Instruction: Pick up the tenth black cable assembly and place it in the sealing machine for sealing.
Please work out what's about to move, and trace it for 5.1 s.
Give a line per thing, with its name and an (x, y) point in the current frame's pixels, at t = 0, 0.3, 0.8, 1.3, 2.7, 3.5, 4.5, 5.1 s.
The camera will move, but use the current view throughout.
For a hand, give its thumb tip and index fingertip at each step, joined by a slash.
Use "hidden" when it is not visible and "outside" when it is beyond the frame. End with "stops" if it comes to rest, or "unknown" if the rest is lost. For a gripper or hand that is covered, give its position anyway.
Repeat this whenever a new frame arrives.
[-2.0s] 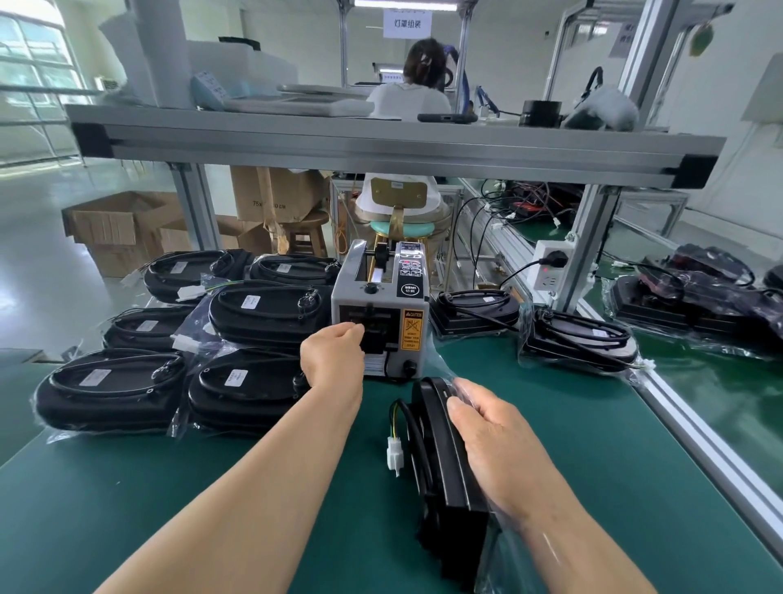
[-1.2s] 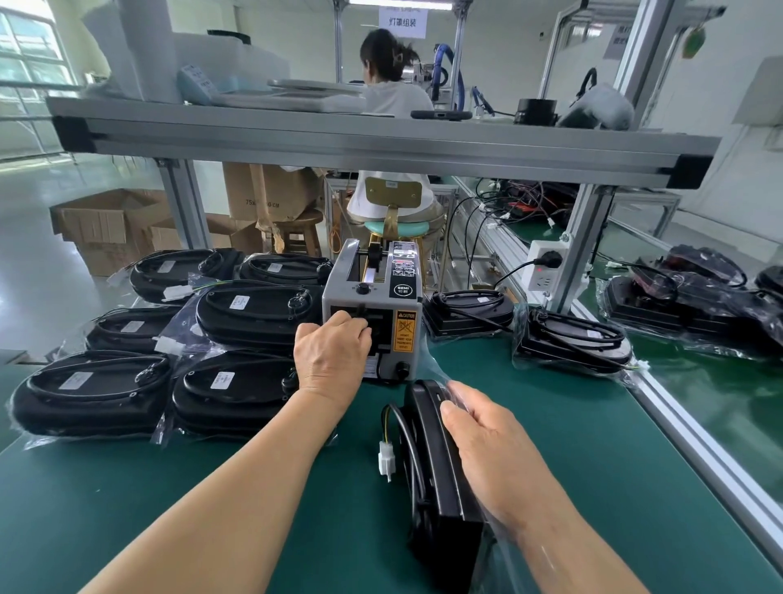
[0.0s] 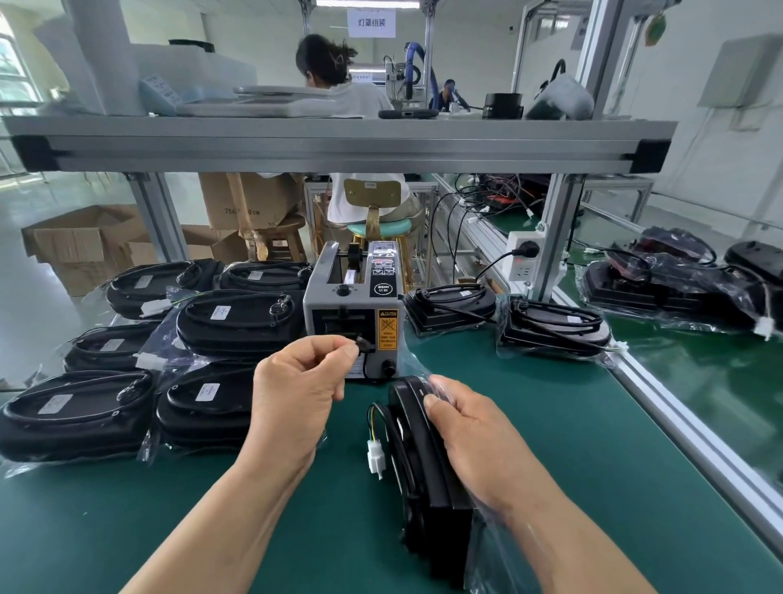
black cable assembly in clear plastic: (431, 478) (429, 476) (429, 476) (428, 476) (429, 479) (429, 480) (427, 481) (392, 475)
left hand: (353, 345)/(358, 346) (385, 375)/(390, 389) (396, 379)/(397, 391) (397, 383)/(403, 388) (368, 409)/(415, 381) (375, 408)/(410, 350) (380, 434)/(410, 348) (250, 449)/(252, 418)
right hand: (428, 393)/(423, 402) (433, 386)/(429, 418) (432, 383)/(438, 422) (432, 380)/(431, 420) (441, 388)/(415, 375) (442, 387)/(425, 368) (415, 386)/(409, 384) (381, 440)/(356, 363)

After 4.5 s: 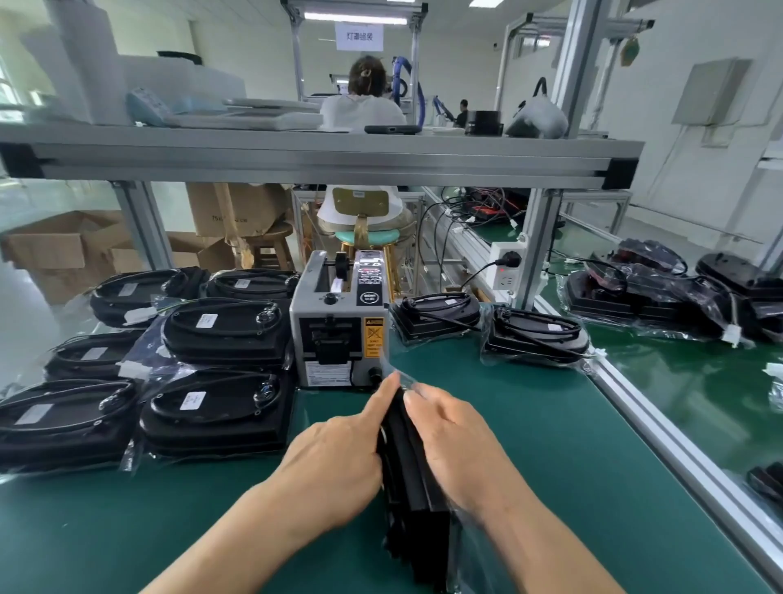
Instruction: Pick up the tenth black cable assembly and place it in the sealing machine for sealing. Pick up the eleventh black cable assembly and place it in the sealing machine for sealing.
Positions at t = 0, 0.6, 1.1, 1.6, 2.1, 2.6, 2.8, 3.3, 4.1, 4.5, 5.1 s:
black cable assembly in clear plastic: (414, 485) (376, 479) outside outside (34, 360) (61, 364) stops
black cable assembly in clear plastic: (537, 336) (537, 336) (537, 336) (537, 336) (537, 336) (537, 336) (537, 336) (530, 339) (483, 386) (422, 448) (409, 494)
left hand: (368, 440)/(398, 355) (239, 454)/(241, 424) outside outside (17, 354)/(12, 378) (248, 346)/(208, 302) (438, 359)/(413, 303) (534, 360)/(519, 305) (500, 417)/(475, 371) (428, 561)/(416, 507) (378, 393)/(384, 399)
right hand: (402, 392)/(396, 391) (368, 444)/(345, 369) (200, 308)/(170, 318) (37, 389)/(96, 339) (86, 412)/(125, 369) (339, 390)/(344, 356) (461, 382)/(465, 354) (540, 377)/(550, 356) (519, 360)/(513, 361) (427, 476)/(439, 402) (383, 528)/(388, 411)

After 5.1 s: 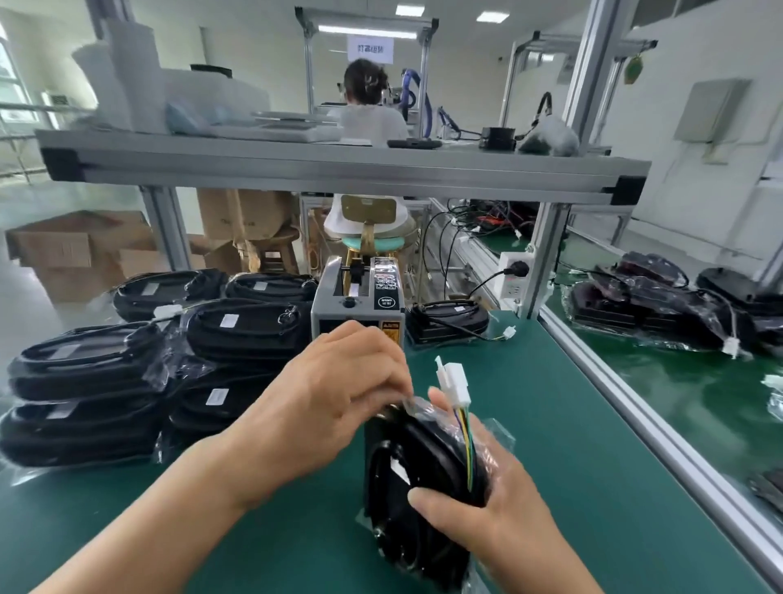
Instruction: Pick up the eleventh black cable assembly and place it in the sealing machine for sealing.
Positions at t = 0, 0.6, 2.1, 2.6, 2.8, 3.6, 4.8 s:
black cable assembly in clear plastic: (423, 490) (428, 468) (445, 435) (446, 436) (447, 436) (431, 433) (428, 433)
left hand: (405, 390)/(409, 395) (453, 434)/(462, 382) (345, 344)/(348, 351) (349, 337)/(348, 340) (345, 336)/(340, 339) (427, 383)/(424, 397) (425, 388)/(411, 378)
right hand: (409, 514)/(413, 407) (412, 493)/(413, 401) (422, 441)/(446, 366) (427, 441)/(449, 368) (427, 443)/(447, 371) (408, 452)/(426, 376) (406, 452)/(418, 376)

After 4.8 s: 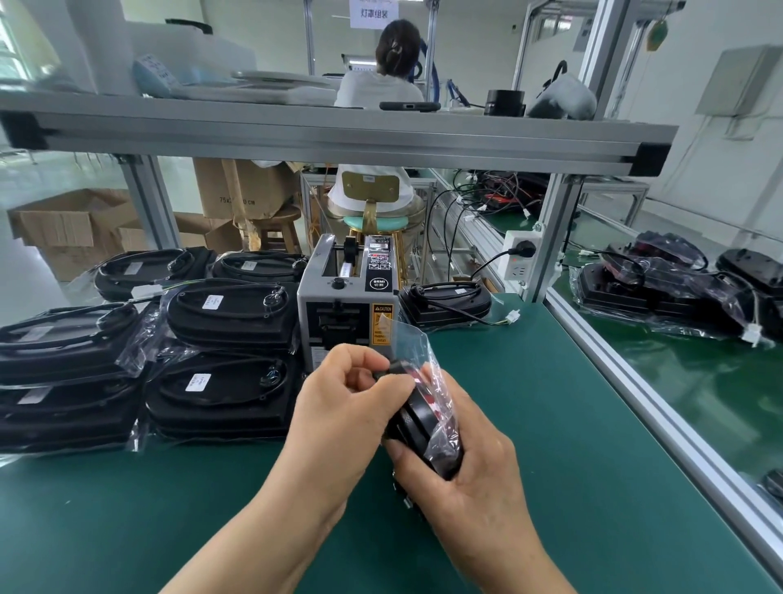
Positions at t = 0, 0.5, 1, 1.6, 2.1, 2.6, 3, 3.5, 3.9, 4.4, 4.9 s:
black cable assembly in clear plastic: (418, 426) (417, 424) (421, 453) (429, 448) (445, 449) (439, 446) stops
left hand: (411, 380)/(397, 368) (410, 372)/(394, 367) (427, 503)/(399, 417) (431, 555)/(414, 494) (378, 390)/(378, 397) (346, 320)/(346, 326) (341, 319)/(337, 319) (453, 430)/(446, 451) (449, 430)/(447, 446) (450, 433)/(439, 446) (452, 441)/(428, 421)
right hand: (389, 451)/(405, 367) (385, 443)/(408, 361) (405, 544)/(447, 420) (454, 511)/(460, 428) (443, 484)/(486, 422) (434, 493)/(467, 421) (432, 497)/(466, 423) (439, 495)/(477, 424) (436, 494)/(473, 426) (437, 490)/(473, 422) (431, 493)/(468, 424)

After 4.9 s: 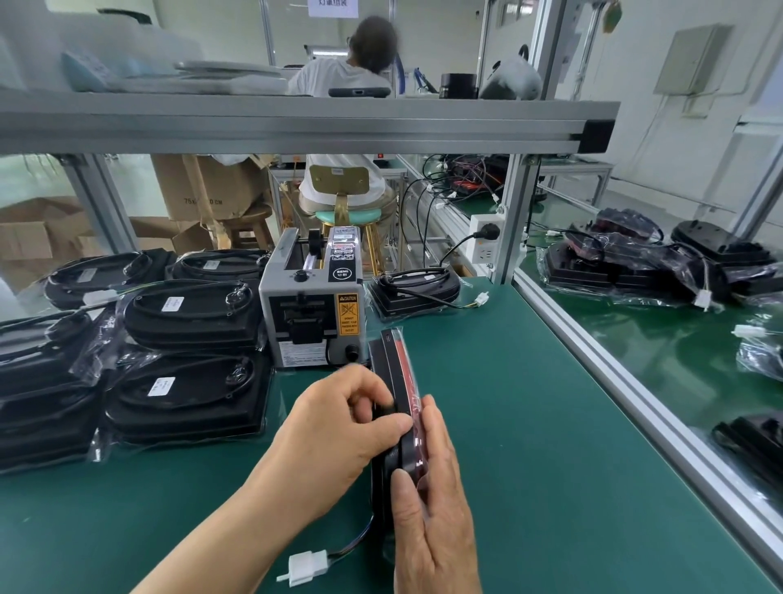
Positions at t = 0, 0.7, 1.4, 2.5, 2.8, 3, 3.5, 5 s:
black cable assembly in clear plastic: (398, 431) (390, 440) (377, 448) (374, 449) (372, 445) (372, 448) (372, 449) (390, 445)
left hand: (413, 420)/(390, 403) (396, 405)/(382, 402) (309, 347)/(312, 354) (365, 345)/(354, 358) (371, 342)/(359, 352) (373, 343)/(361, 351) (374, 341)/(362, 352) (329, 348)/(330, 327)
right hand: (395, 472)/(429, 402) (380, 493)/(414, 412) (362, 381)/(351, 372) (355, 388)/(346, 375) (347, 386)/(345, 375) (347, 388)/(343, 380) (348, 387)/(344, 382) (380, 426)/(374, 400)

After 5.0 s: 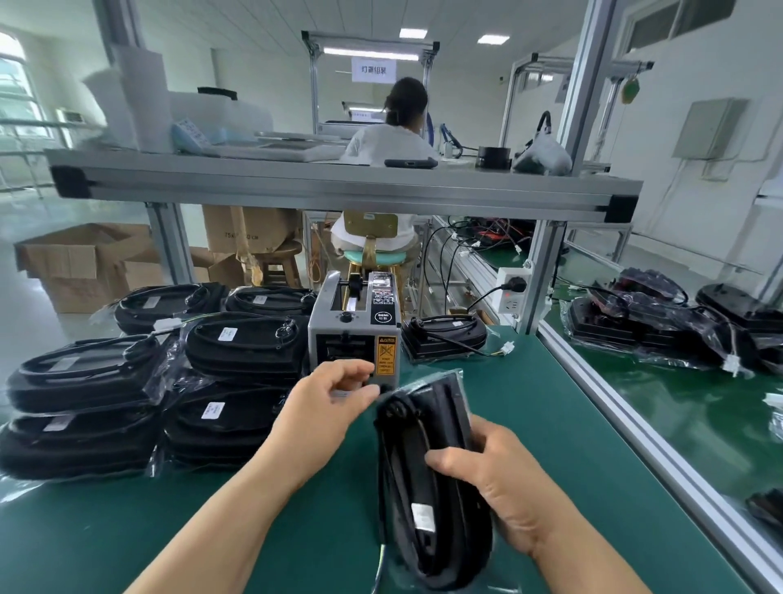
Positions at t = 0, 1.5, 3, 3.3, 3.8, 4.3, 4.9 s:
black cable assembly in clear plastic: (432, 484) (459, 479) (449, 434) (442, 436) (434, 453) stops
left hand: (375, 386)/(377, 367) (433, 427)/(439, 396) (345, 355)/(349, 361) (344, 350)/(336, 353) (439, 393)/(424, 398) (438, 412)/(420, 416) (425, 411)/(408, 407)
right hand: (424, 464)/(417, 439) (442, 477)/(430, 426) (427, 451)/(432, 382) (416, 464)/(422, 387) (410, 502)/(425, 390) (403, 506)/(421, 393) (400, 508)/(417, 390)

